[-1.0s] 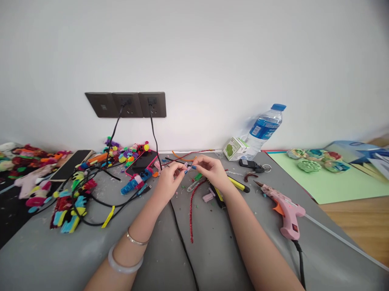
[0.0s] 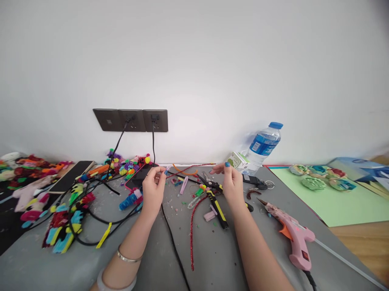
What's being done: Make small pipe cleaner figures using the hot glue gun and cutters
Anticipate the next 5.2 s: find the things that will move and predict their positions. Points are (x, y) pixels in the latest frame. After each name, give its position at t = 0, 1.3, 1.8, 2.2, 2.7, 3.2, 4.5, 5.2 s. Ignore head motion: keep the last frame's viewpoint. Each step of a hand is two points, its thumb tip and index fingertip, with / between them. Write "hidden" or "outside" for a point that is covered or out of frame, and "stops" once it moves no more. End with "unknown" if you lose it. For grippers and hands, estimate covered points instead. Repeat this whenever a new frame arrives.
short pale pink pipe cleaner piece: hidden (186, 181) (189, 180) (192, 182) (193, 184) (193, 185) (193, 185) (178, 173)
right hand: (226, 162)/(213, 170) (202, 171)/(199, 171) (194, 179)/(194, 181) (195, 180)/(195, 181) (196, 180)/(197, 183) (196, 180)/(197, 183) (195, 181)/(196, 183) (205, 172)/(202, 172)

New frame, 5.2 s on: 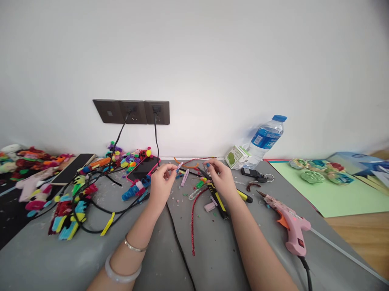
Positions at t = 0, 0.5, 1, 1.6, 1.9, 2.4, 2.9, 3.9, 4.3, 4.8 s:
short pale pink pipe cleaner piece: (180, 166) (173, 163) (177, 164) (191, 174) (192, 175) (193, 175) (193, 174) (198, 180) stops
left hand: (175, 171)/(177, 170) (169, 167)/(171, 166) (172, 168)/(173, 167) (185, 178)/(188, 179) (185, 179)/(188, 179) (187, 179)/(190, 179) (189, 176)/(188, 174) (193, 182)/(196, 182) stops
right hand: (206, 166)/(203, 165) (224, 159)/(218, 158) (224, 157)/(220, 157) (200, 167)/(197, 166) (196, 172)/(196, 171) (196, 172)/(196, 174) (199, 171)/(198, 173) (202, 176)/(200, 178) stops

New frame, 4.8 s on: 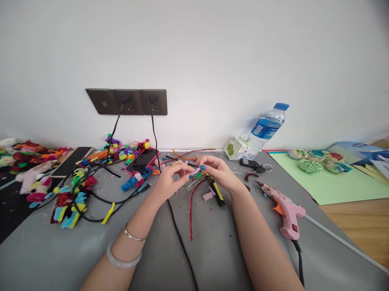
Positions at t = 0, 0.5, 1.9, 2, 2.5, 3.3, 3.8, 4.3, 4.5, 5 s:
short pale pink pipe cleaner piece: (197, 171) (197, 171) (199, 177) (200, 178) (190, 161) (189, 162) (191, 163) stops
left hand: (192, 174)/(196, 173) (193, 176)/(197, 174) (194, 182)/(198, 180) (194, 181)/(198, 180) (185, 166)/(187, 164) (187, 166)/(188, 165) (189, 167)/(191, 166) stops
right hand: (200, 165)/(200, 168) (200, 165)/(199, 168) (201, 172)/(200, 174) (201, 172)/(200, 174) (196, 160)/(195, 159) (193, 162)/(190, 159) (192, 165)/(192, 161) stops

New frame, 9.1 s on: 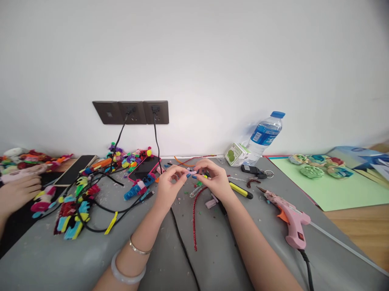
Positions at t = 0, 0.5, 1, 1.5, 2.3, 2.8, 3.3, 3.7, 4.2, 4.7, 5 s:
short pale pink pipe cleaner piece: (192, 172) (192, 173) (193, 172) (191, 171) (192, 173) (191, 173) (206, 196) stops
folded pale pink pipe cleaner: (188, 171) (188, 171) (188, 171) (188, 171) (188, 171) (188, 171) (188, 171) (187, 176) (193, 167) (202, 168) (208, 163)
left hand: (188, 173)/(189, 174) (188, 174)/(190, 174) (192, 173)/(190, 174) (189, 172)/(188, 172) (189, 174)/(192, 174) (188, 175)/(189, 176) (200, 191)/(208, 192) (183, 182)/(184, 177) (184, 176)/(185, 172) (192, 180)/(195, 178) (199, 195)/(205, 194)
right hand: (194, 174)/(194, 172) (194, 172)/(194, 174) (196, 170)/(195, 173) (194, 170)/(194, 171) (195, 171)/(194, 173) (215, 156)/(209, 157) (222, 154)/(214, 155) (222, 154)/(214, 154) (202, 161)/(200, 159) (201, 162)/(201, 165) (209, 157)/(210, 159)

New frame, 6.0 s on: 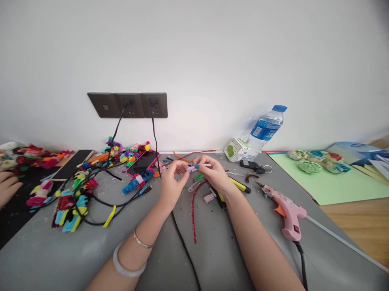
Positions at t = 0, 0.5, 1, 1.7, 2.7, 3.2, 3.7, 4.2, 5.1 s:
short pale pink pipe cleaner piece: (191, 169) (191, 169) (192, 169) (193, 171) (197, 177) (198, 189) stops
folded pale pink pipe cleaner: (201, 166) (199, 168) (199, 168) (202, 168) (204, 172) (201, 170) (196, 169) stops
left hand: (187, 171)/(188, 168) (189, 169)/(191, 169) (188, 169)/(191, 170) (188, 169)/(191, 170) (193, 175)/(194, 176) (196, 187)/(197, 189) (195, 169)/(192, 174) (198, 176)/(193, 181) (193, 176)/(192, 177)
right hand: (196, 166)/(201, 168) (195, 166)/(202, 169) (196, 167)/(200, 169) (197, 170)/(197, 170) (200, 177)/(199, 179) (203, 172)/(204, 174) (195, 173)/(197, 174) (198, 169)/(198, 171) (196, 169)/(197, 169)

